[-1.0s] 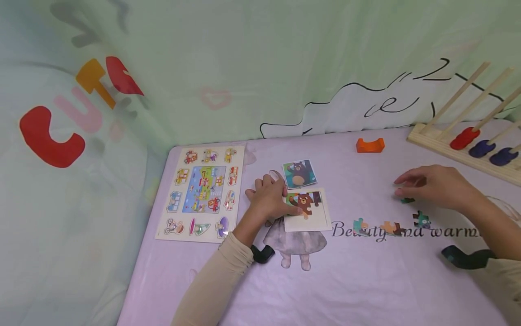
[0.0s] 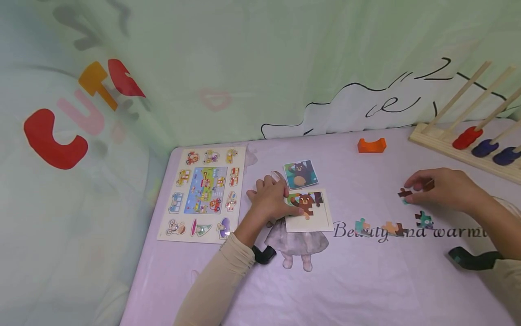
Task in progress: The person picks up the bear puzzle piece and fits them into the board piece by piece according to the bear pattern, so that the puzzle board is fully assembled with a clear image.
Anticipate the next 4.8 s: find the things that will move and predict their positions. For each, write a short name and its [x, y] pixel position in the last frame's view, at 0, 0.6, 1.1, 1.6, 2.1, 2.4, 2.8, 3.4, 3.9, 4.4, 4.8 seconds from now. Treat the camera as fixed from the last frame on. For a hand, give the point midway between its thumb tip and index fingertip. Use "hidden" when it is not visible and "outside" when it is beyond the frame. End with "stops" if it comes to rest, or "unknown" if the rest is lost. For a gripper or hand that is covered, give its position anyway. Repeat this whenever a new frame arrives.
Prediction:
dark brown and teal puzzle piece: [406, 195] [406, 194] [406, 194] [407, 195] [403, 197] [401, 195] [391, 195] [371, 192] [350, 196] [338, 200] [331, 204]
right hand: [416, 193] [417, 195] [417, 195] [419, 195] [412, 193] [408, 190] [397, 188] [379, 189] [362, 194] [350, 197] [345, 200]

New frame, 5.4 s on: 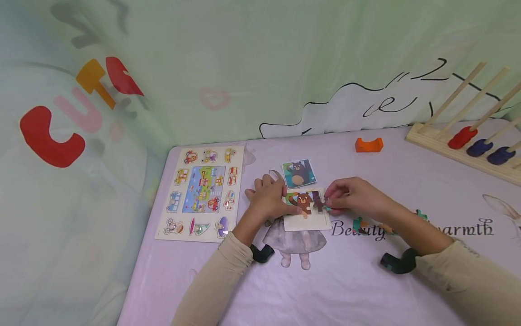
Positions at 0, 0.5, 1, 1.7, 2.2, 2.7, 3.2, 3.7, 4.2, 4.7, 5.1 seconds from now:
left hand: [304, 204] [304, 204] [304, 204] [304, 204] [304, 204] [309, 202] [310, 203] [311, 204] [310, 202] [306, 194] [298, 203]

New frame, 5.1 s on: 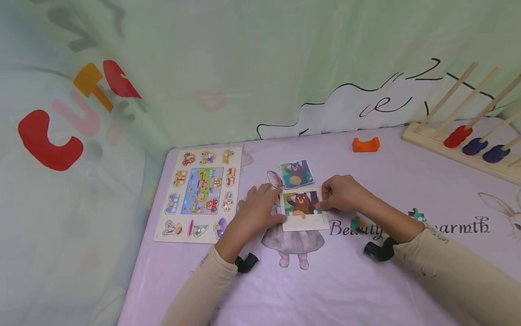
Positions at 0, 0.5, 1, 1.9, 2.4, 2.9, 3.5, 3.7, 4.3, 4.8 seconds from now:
teal puzzle piece with tan patch: [357, 224] [357, 224] [357, 224] [357, 224] [356, 223] [355, 223] [346, 221] [341, 219] [324, 219] [310, 219]
right hand: [333, 206] [333, 206] [349, 210] [367, 222] [368, 223] [367, 222] [358, 217] [352, 216] [335, 213] [321, 215]

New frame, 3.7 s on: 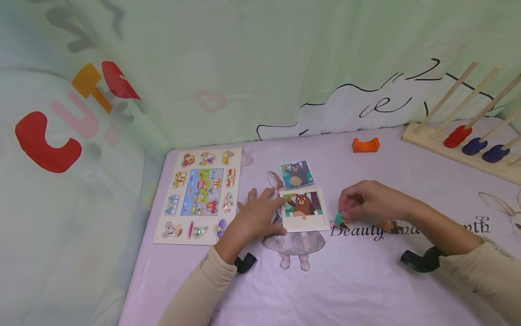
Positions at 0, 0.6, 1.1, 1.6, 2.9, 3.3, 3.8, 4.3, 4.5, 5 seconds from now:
teal puzzle piece with tan patch: [341, 220] [324, 220] [311, 220] [300, 219] [293, 219] stops
right hand: [353, 216] [336, 214] [322, 215] [312, 214] [305, 215] [307, 215] stops

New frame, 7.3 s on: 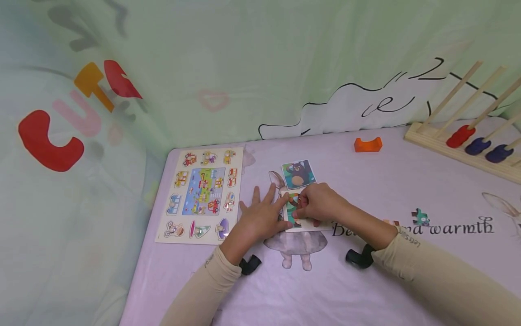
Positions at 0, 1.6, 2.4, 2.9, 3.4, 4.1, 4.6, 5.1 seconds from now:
tan and brown puzzle piece: [391, 223] [391, 223] [391, 223] [389, 224] [388, 224] [387, 223] [377, 222] [362, 215]
right hand: [312, 215] [369, 208] [395, 222] [395, 224] [395, 225] [395, 224] [387, 221] [372, 215]

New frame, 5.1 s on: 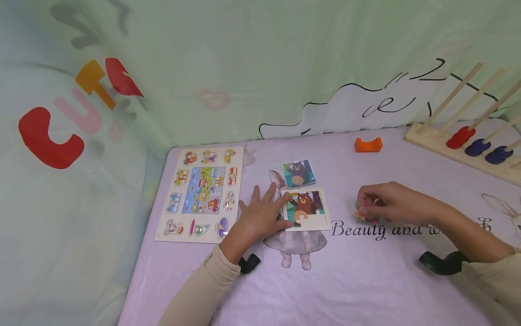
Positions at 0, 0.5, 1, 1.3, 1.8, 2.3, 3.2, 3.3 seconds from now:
tan and brown puzzle piece: [362, 215] [346, 214] [330, 219] [320, 219] [309, 219] stops
right hand: [372, 215] [356, 213] [341, 218] [334, 219] [325, 217] [321, 218] [326, 214] [327, 214]

